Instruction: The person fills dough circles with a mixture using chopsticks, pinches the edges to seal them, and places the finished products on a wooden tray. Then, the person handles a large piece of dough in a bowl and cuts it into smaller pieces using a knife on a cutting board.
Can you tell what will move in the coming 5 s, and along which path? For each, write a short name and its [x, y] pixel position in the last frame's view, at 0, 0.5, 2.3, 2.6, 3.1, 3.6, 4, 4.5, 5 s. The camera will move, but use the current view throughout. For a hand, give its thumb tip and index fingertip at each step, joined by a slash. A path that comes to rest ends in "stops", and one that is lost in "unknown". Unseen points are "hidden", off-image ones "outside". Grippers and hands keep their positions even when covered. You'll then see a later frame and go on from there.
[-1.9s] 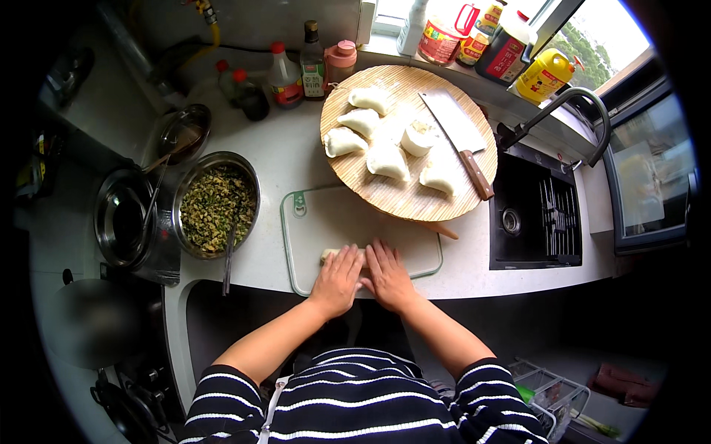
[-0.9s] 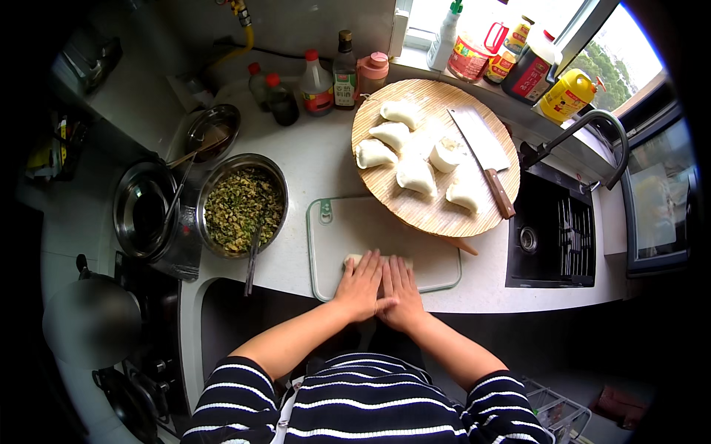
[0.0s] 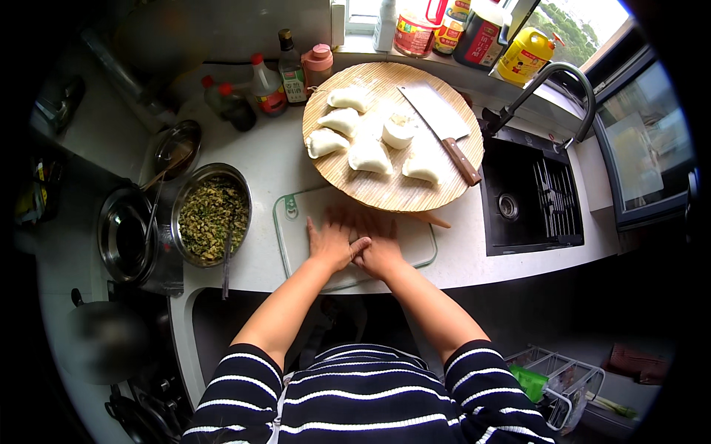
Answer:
cleaver with wooden handle: [440, 125] [440, 125] [485, 125] [396, 264] [375, 253] [366, 261] [365, 258] [365, 255] [352, 252]
rolled dough log: [353, 234] [352, 239] [345, 256] [351, 252] [347, 251] [345, 250] [345, 250] [336, 247] [329, 243]
left hand: [369, 250]/[349, 218] [366, 253]/[346, 221] [349, 270]/[341, 247] [351, 266]/[347, 242] [351, 262]/[343, 242] [348, 262]/[344, 243] [346, 263]/[345, 248] [339, 252]/[335, 238] [335, 249]/[327, 234]
right hand: [352, 259]/[359, 223] [351, 263]/[361, 227] [479, 178]/[485, 164] [422, 302]/[419, 290] [405, 294]/[403, 277] [398, 301]/[397, 287] [397, 296]/[397, 289] [397, 289]/[395, 286] [387, 290]/[384, 277]

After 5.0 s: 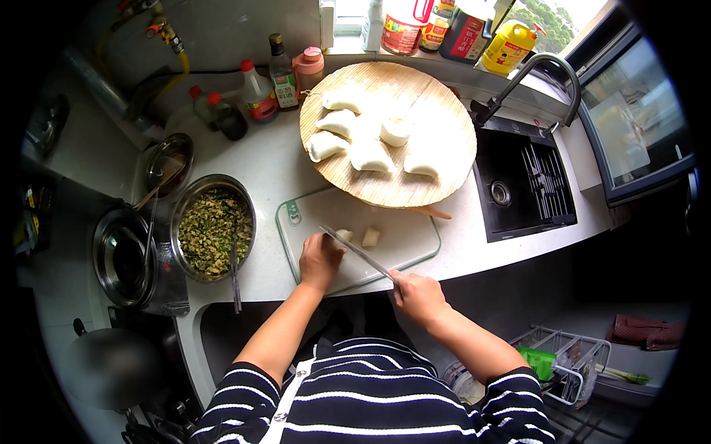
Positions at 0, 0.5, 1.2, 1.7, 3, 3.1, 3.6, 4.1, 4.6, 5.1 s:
cleaver with wooden handle: [359, 252] [359, 256] [348, 253] [338, 255] [344, 269] [336, 265] [371, 271] [360, 280] stops
rolled dough log: [333, 245] [333, 248] [318, 243] [312, 251] [317, 265] [316, 263] [328, 259] [326, 263] [325, 269] [322, 270]
left hand: [340, 251]/[331, 237] [343, 253]/[333, 242] [324, 248]/[313, 242] [318, 246]/[312, 246] [325, 267]/[317, 264] [322, 265]/[316, 262] [328, 264]/[316, 256] [325, 272]/[320, 263] stops
right hand: [398, 285]/[393, 273] [399, 287]/[398, 285] [390, 279]/[385, 272] [383, 279]/[383, 279] [390, 295]/[391, 294] [380, 290]/[382, 290] [402, 294]/[397, 286] [401, 304]/[396, 295] [400, 306]/[396, 299] [400, 304]/[399, 301]

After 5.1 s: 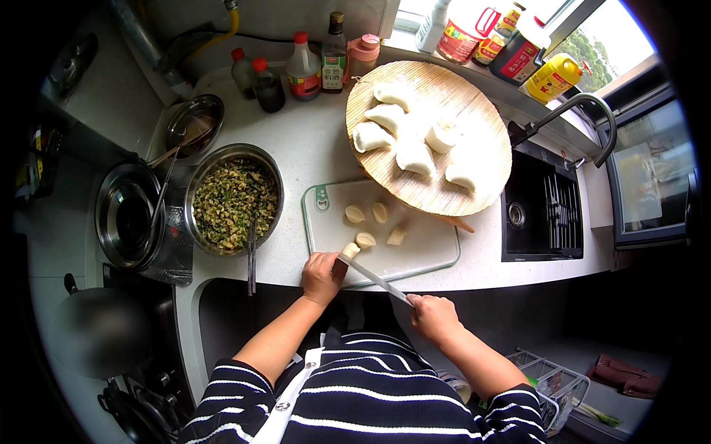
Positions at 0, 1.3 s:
cleaver with wooden handle: [374, 279] [486, 255]
rolled dough log: [340, 261] [329, 249]
left hand: [341, 263]/[338, 257] [336, 258]/[325, 247]
right hand: [413, 307]/[412, 304] [475, 297]/[475, 291]

